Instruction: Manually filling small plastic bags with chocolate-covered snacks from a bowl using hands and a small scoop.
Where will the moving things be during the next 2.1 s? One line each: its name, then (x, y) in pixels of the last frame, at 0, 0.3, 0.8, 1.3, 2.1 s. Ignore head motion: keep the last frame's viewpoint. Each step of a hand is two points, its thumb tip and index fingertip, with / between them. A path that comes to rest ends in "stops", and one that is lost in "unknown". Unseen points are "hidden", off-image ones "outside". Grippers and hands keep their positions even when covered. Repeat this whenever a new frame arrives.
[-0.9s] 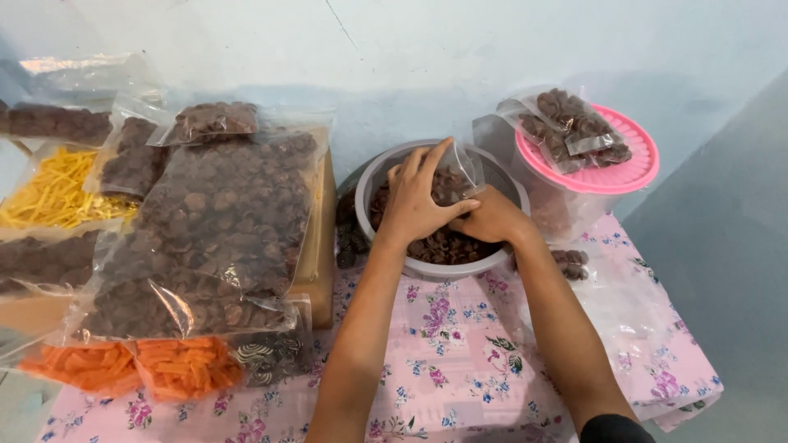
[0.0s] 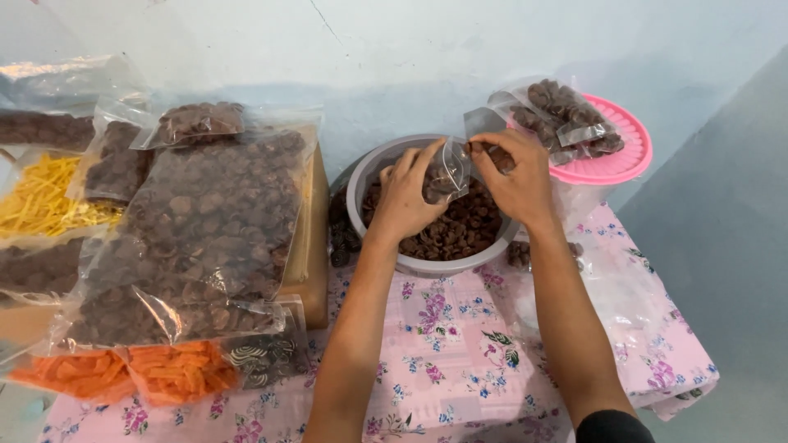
left hand: (444, 199)/(443, 139) (449, 199)/(444, 139) (459, 209)/(447, 141) (459, 206)/(449, 143) (456, 201)/(444, 136)
right hand: (479, 147)/(473, 140) (469, 152)/(462, 142) (463, 155)/(462, 145) (461, 169)/(465, 145) (464, 151)/(450, 155)

